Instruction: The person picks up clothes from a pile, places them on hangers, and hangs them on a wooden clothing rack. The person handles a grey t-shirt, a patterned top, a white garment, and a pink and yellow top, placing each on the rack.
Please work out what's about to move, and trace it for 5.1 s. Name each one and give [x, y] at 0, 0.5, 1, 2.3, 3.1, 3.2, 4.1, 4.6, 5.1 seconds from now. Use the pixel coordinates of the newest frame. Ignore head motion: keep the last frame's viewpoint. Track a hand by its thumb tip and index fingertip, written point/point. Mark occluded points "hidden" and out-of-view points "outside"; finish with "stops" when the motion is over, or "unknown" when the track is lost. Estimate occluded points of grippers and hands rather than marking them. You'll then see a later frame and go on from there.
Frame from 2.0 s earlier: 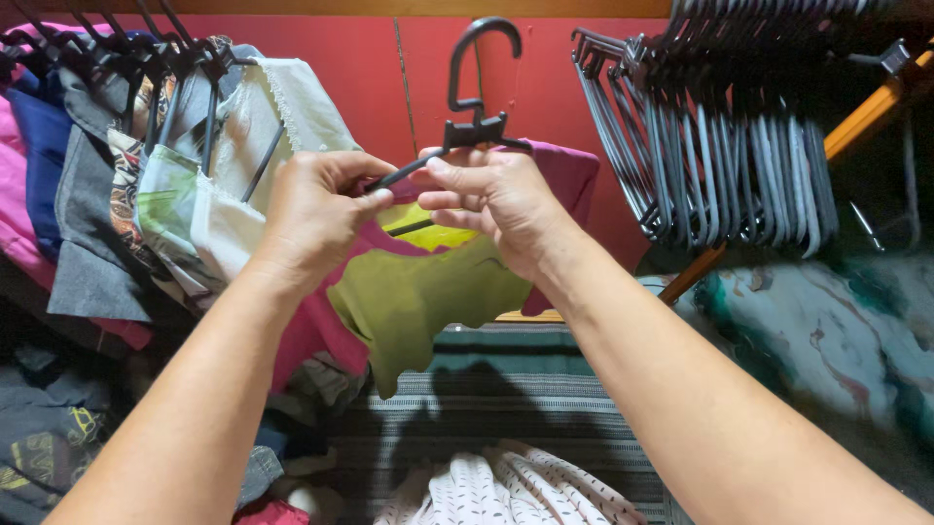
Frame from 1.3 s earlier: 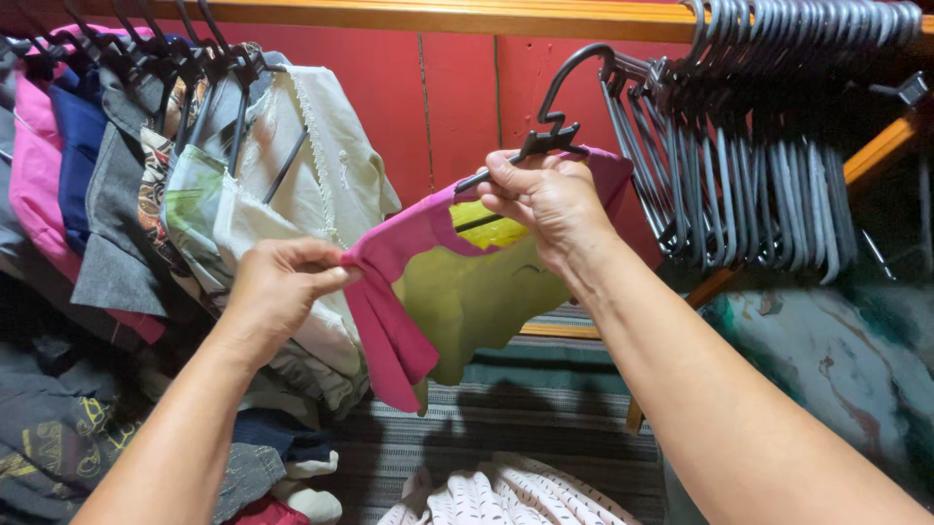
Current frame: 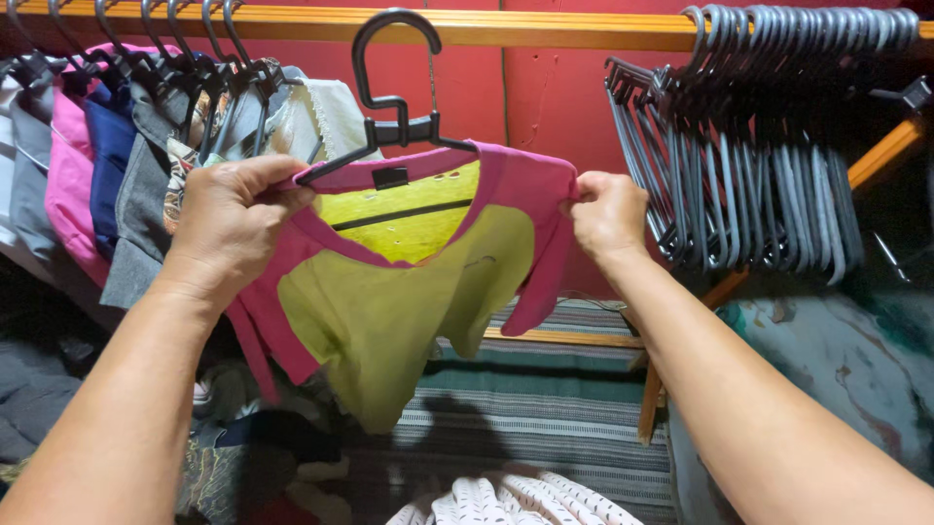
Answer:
pink and yellow top: [409, 277] [395, 286] [395, 280] [359, 273] [414, 233] [415, 231] [415, 228] [418, 220] [387, 244]
black plastic hanger: [401, 136] [381, 139] [418, 149] [395, 143] [420, 96] [420, 92] [411, 99] [409, 99] [340, 102]
left hand: [306, 200]/[309, 174] [297, 207]/[299, 183] [339, 211]/[340, 191] [363, 197]/[361, 216] [395, 161]/[395, 173] [400, 158]/[398, 168] [398, 233]/[383, 225] [402, 182]/[392, 196] [339, 180]/[331, 200]
right hand: [575, 199]/[576, 182] [564, 208]/[580, 166] [482, 216]/[484, 145] [395, 181]/[403, 152] [550, 129]/[559, 23] [554, 131]/[560, 23] [550, 134]/[560, 25] stops

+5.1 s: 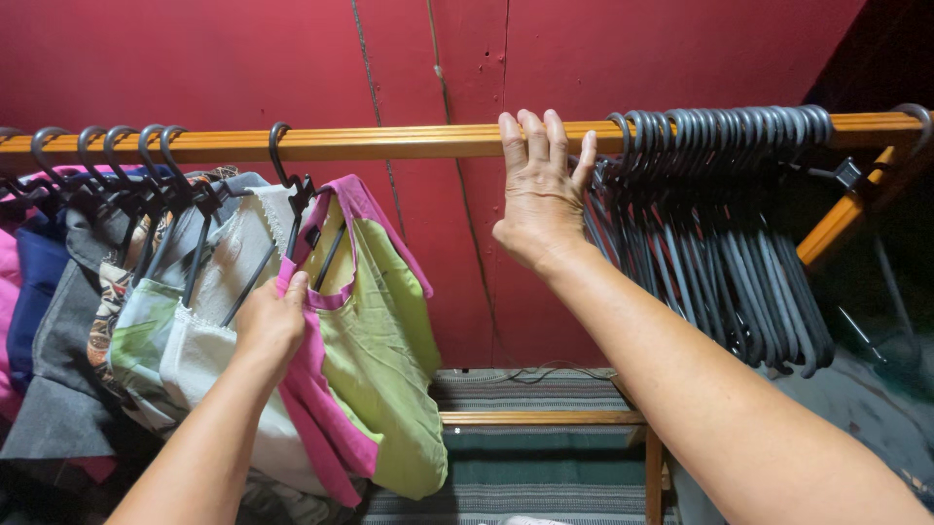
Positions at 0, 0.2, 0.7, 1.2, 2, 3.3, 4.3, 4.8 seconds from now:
pink and yellow top: [358, 335] [337, 342] [301, 333] [310, 330] [300, 334] stops
black plastic hanger: [299, 198] [273, 201] [233, 193] [241, 196] [248, 207] stops
left hand: [303, 274]/[296, 293] [276, 276]/[270, 293] [234, 272]/[227, 285] [254, 319]/[243, 323] [267, 399]/[246, 406] outside outside outside
right hand: [509, 218]/[508, 116] [512, 216]/[506, 117] [511, 215]/[506, 117] [512, 211]/[507, 114] [507, 208]/[509, 106] outside outside outside

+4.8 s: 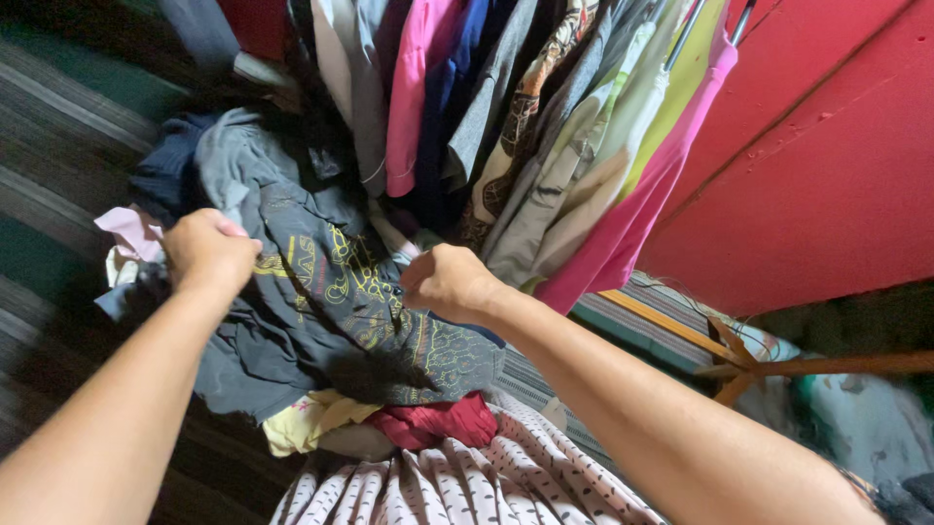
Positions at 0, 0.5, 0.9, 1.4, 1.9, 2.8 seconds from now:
grey t-shirt with yellow print: [321, 284] [387, 271] [447, 250] [878, 493] outside outside
left hand: [257, 245]/[240, 242] [426, 295]/[432, 285] [539, 300]/[551, 293] outside outside outside
right hand: [412, 305]/[410, 287] [421, 225]/[424, 257] [505, 236]/[485, 245] [797, 332]/[764, 321] outside outside

